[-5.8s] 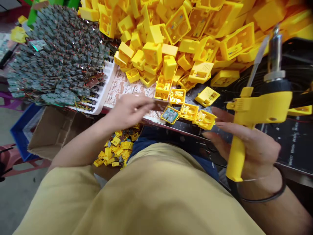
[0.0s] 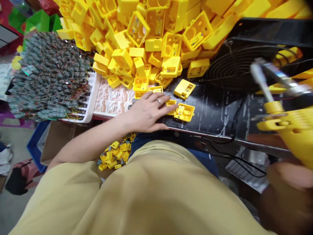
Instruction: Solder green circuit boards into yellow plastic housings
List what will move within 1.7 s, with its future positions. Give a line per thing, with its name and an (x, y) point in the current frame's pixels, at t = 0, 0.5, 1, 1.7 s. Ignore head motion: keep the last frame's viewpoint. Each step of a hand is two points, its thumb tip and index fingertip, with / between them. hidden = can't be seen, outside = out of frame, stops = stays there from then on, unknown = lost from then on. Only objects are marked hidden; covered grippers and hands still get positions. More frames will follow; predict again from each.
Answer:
yellow soldering gun: hidden (213, 80) (197, 91) (199, 97)
open yellow plastic housing: (184, 112) (119, 145) hidden hidden
yellow plastic housing: (156, 91) (156, 91) (161, 118) (162, 112)
yellow plastic housing: (184, 89) (184, 89) (174, 116) (183, 111)
left hand: (170, 128)/(177, 105) (115, 148)/(115, 144) (164, 109)/(163, 112) (155, 117)/(170, 116)

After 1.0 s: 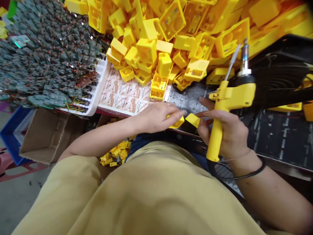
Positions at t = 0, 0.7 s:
yellow soldering gun: (230, 99) (225, 104)
yellow plastic housing: (193, 120) (201, 117)
left hand: (185, 112)/(178, 114) (170, 119)/(186, 119)
right hand: (199, 118)/(202, 113) (201, 126)/(201, 118)

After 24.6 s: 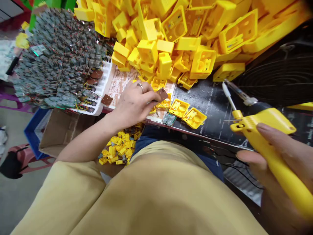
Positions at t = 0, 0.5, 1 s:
yellow soldering gun: (215, 112) (205, 91) (207, 94)
left hand: (157, 103)/(158, 102) (165, 104)/(170, 108) (168, 103)/(174, 95)

